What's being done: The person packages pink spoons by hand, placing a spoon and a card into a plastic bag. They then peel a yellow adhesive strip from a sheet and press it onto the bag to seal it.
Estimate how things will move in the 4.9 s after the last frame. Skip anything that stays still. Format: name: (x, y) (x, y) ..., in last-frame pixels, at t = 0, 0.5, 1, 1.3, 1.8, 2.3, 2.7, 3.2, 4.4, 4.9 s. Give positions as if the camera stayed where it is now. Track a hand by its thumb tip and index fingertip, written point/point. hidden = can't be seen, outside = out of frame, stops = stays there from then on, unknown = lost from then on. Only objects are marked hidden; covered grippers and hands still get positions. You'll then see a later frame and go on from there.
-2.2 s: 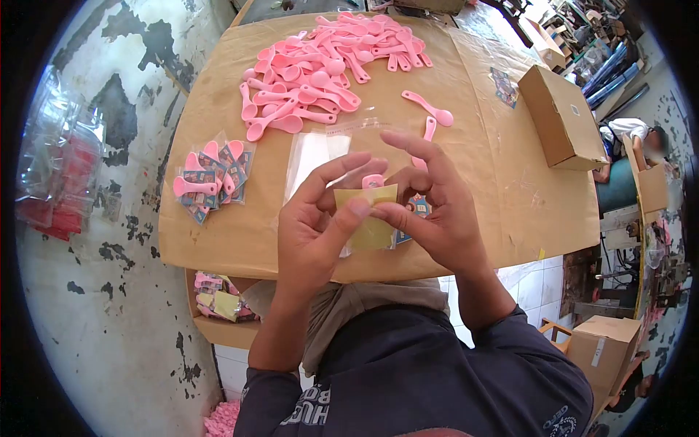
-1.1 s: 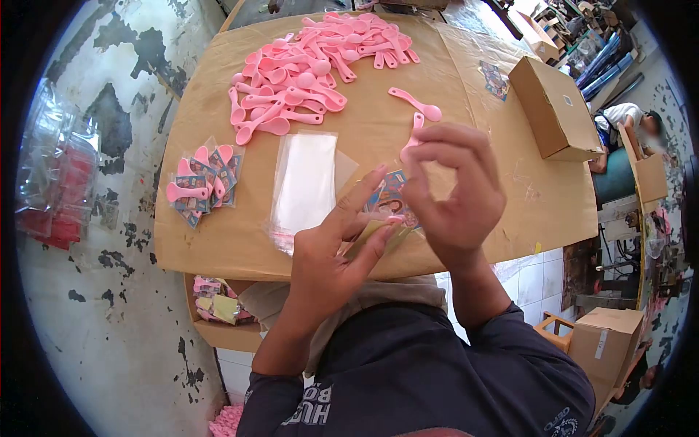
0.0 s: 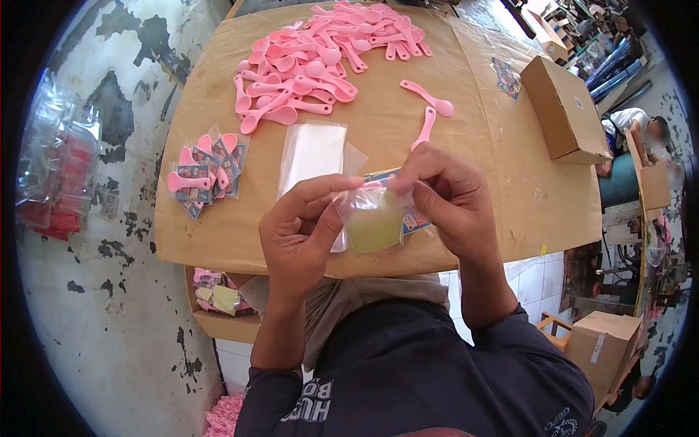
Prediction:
bagged pink spoon with card: (372, 219) (370, 235) (374, 184) (209, 153) (215, 156) stops
clear plastic bag: hidden hidden hidden (306, 191) (309, 185) (296, 177) (281, 192) (292, 176) (289, 174) (302, 184)
blue illustrated card: (406, 208) (406, 208) (406, 208) (406, 208) (397, 199) (427, 169) (435, 161) (403, 174) (343, 216) (301, 185)
left hand: (341, 197)/(348, 176) (330, 214)/(331, 200) (324, 206)/(325, 178) (196, 176)/(192, 154) (291, 189)/(276, 192) (274, 178)/(272, 176) (258, 184)/(270, 189) (277, 205)/(289, 205) (302, 186)/(299, 163) (325, 197)/(317, 170)
right hand: (406, 185)/(398, 180) (399, 203)/(395, 203) (384, 199)/(399, 160) (408, 182)/(419, 167) (398, 200)/(426, 186) (425, 165)/(433, 162) (446, 154)/(433, 148) (409, 178)/(406, 165) (367, 218)/(365, 206) (356, 197)/(365, 178)

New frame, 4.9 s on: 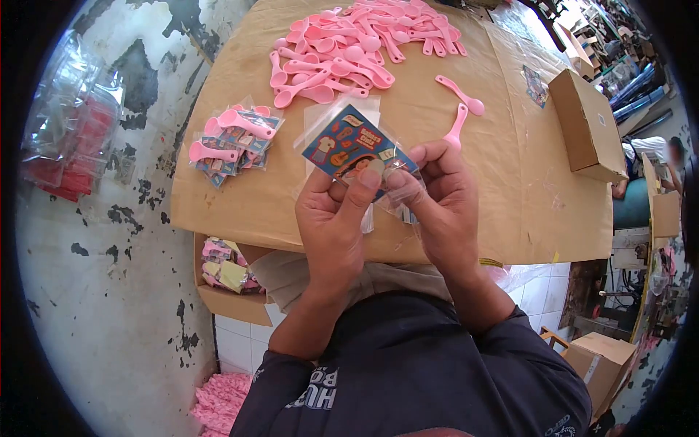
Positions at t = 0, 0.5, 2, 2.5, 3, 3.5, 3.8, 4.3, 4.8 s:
clear plastic bag: (352, 151) (365, 189) (320, 185) (291, 170) (306, 215) (394, 260) (378, 234) (360, 204) (382, 182)
blue illustrated card: (352, 151) (367, 186) (297, 184) (280, 172) (281, 196) (372, 234) (368, 221) (358, 195) (381, 195)
pink plastic spoon: (457, 128) (457, 128) (461, 134) (481, 145) (411, 229) (375, 227) (357, 200) (352, 181) (385, 197)
left hand: (367, 170)/(360, 144) (330, 152)/(305, 91) (261, 149)/(276, 120) (233, 147)/(251, 117) (225, 184)/(241, 134) (313, 193)/(344, 144) (336, 182)/(361, 141) (336, 154)/(369, 129) (376, 181)/(374, 132)
right hand: (398, 174)/(407, 157) (392, 189)/(394, 187) (485, 135)/(470, 120) (500, 157)/(497, 145) (443, 241)/(435, 225) (425, 261)/(429, 237) (409, 239)/(435, 205) (400, 193)/(371, 181) (400, 189)/(405, 152)

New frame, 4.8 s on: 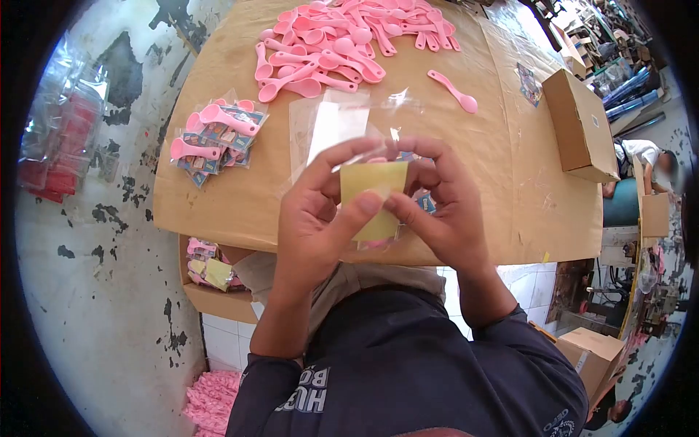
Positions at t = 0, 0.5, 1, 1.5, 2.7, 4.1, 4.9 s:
clear plastic bag: (374, 188) (387, 215) (401, 223) (344, 217) (397, 221) (283, 147) (283, 147)
blue illustrated card: (372, 201) (394, 225) (410, 231) (348, 220) (399, 222) (280, 152) (280, 152)
pink plastic spoon: (376, 202) (384, 226) (369, 221) (355, 215) (399, 217) (286, 143) (286, 143)
blue illustrated card: (422, 197) (422, 197) (422, 197) (422, 197) (422, 197) (422, 197) (450, 162)
left hand: (366, 185)/(364, 131) (396, 203)/(379, 140) (409, 224)/(410, 158) (349, 195)/(345, 168) (372, 202)/(380, 184) (220, 163)/(217, 132) (302, 163)/(291, 169)
right hand: (391, 192)/(398, 152) (423, 163)/(429, 139) (439, 163)/(445, 150) (556, 162)/(556, 135) (436, 190)/(426, 176) (445, 173)/(447, 161) (443, 161)/(459, 165)

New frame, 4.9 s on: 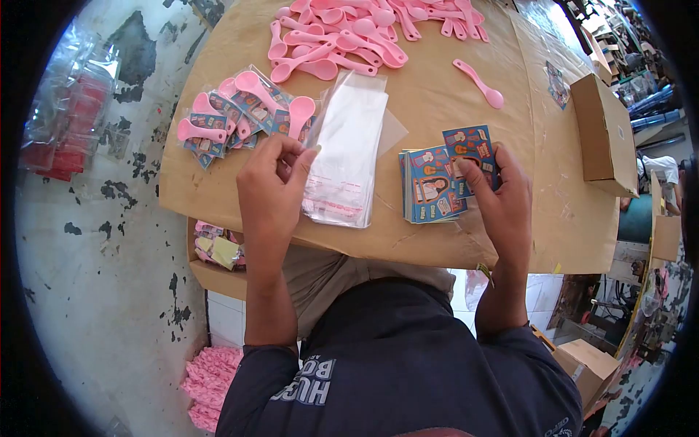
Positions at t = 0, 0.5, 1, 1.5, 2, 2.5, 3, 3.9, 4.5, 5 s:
clear plastic bag: (336, 144) (331, 162) (331, 170) (342, 166) (310, 153) (333, 165) (326, 168) (348, 175) (343, 176) (362, 186)
blue illustrated card: (471, 161) (447, 180) (438, 174) (430, 178) (413, 180) (384, 197) (386, 186) (401, 182) (395, 192) (366, 183)
left hand: (312, 150)/(300, 155) (323, 155)/(322, 148) (333, 174)/(333, 175) (339, 203)/(339, 197) (315, 156)/(315, 126) (344, 163)/(345, 135) (337, 170)/(333, 138) (334, 169)/(367, 143) (341, 161)/(371, 130) (375, 183)/(397, 150)
right hand: (464, 159)/(480, 164) (452, 182)/(453, 170) (451, 170)/(439, 170) (441, 180)/(435, 173) (431, 191)/(429, 181) (404, 206)/(401, 195) (415, 204)/(415, 185) (434, 196)/(432, 182) (424, 202)/(425, 188) (413, 198)/(415, 185)

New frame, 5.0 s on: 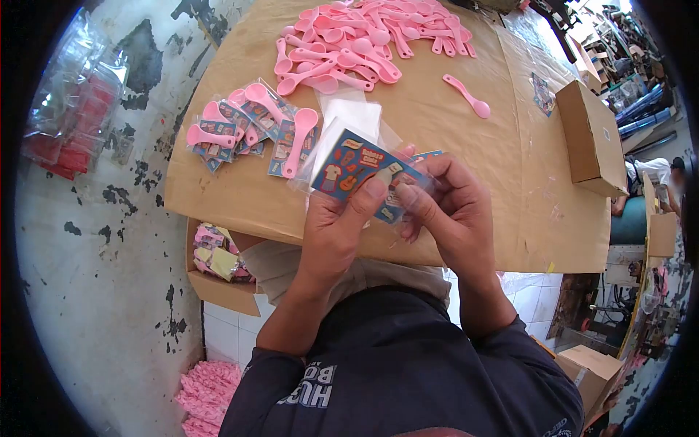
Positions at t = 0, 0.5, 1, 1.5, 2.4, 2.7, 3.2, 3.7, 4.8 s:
clear plastic bag: (363, 177) (371, 181) (376, 204) (365, 201) (278, 198) (246, 189) (259, 163) (308, 172) (371, 209)
blue illustrated card: (366, 177) (368, 179) (374, 204) (361, 199) (262, 195) (233, 188) (246, 161) (296, 165) (367, 199)
pink plastic spoon: (466, 95) (466, 95) (466, 95) (466, 95) (454, 86) (470, 100) (393, 185) (323, 180) (368, 186)
left hand: (374, 175)/(393, 149) (402, 189)/(393, 135) (323, 164)/(314, 93) (352, 175)/(372, 118) (223, 163)/(242, 139) (193, 170)/(212, 145) (193, 159)/(216, 119) (233, 150)/(273, 111) (350, 148)/(398, 136)
right hand: (407, 188)/(408, 179) (404, 186)/(403, 175) (397, 202)/(406, 203) (390, 211)/(416, 210) (459, 85)/(451, 71) (467, 96)/(456, 79) (438, 180)/(451, 170) (383, 205)/(387, 190) (390, 228)/(378, 209)

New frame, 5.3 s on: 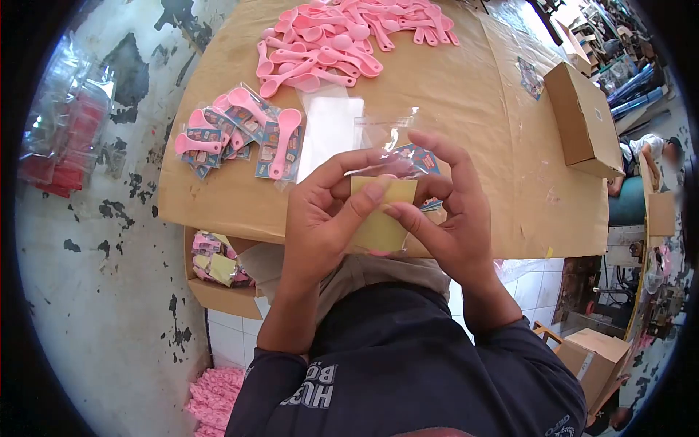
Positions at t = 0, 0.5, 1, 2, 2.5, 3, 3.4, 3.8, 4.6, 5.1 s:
clear plastic bag: (280, 146) (280, 146) (280, 146) (280, 146) (280, 146) (280, 146) (280, 146) (280, 146) (268, 158) (195, 215)
blue illustrated card: (278, 152) (278, 152) (278, 152) (278, 152) (278, 152) (278, 152) (278, 152) (278, 152) (270, 164) (198, 219)
pink plastic spoon: (283, 142) (283, 142) (283, 142) (283, 142) (283, 142) (283, 142) (283, 142) (283, 142) (271, 150) (195, 208)
clear plastic bag: (383, 194) (397, 211) (400, 213) (386, 198) (398, 216) (397, 203) (309, 154) (250, 142) (244, 146) (176, 208)
blue illustrated card: (382, 213) (395, 219) (399, 220) (386, 198) (398, 216) (397, 203) (309, 154) (250, 145) (245, 149) (177, 210)
pink plastic spoon: (383, 211) (407, 214) (406, 215) (395, 195) (411, 215) (399, 197) (305, 152) (243, 135) (241, 146) (172, 211)
pile of bagged pink spoons: (224, 131) (224, 131) (224, 131) (224, 131) (224, 131) (224, 131) (224, 131) (224, 131) (229, 150) (181, 204)
left hand: (382, 181)/(386, 143) (404, 201)/(400, 145) (406, 206)/(398, 146) (374, 177)/(379, 154) (363, 179)/(373, 171) (382, 191)/(370, 164) (305, 168)/(304, 140) (276, 167)/(284, 136) (264, 150)/(242, 109) (189, 211)/(176, 178)
right hand: (394, 205)/(416, 139) (428, 164)/(433, 140) (445, 153)/(453, 137) (423, 174)/(416, 160) (439, 192)/(424, 188) (415, 192)/(426, 163) (417, 185)/(425, 163) (454, 176)/(457, 168) (445, 163)/(447, 150) (456, 170)/(454, 159)

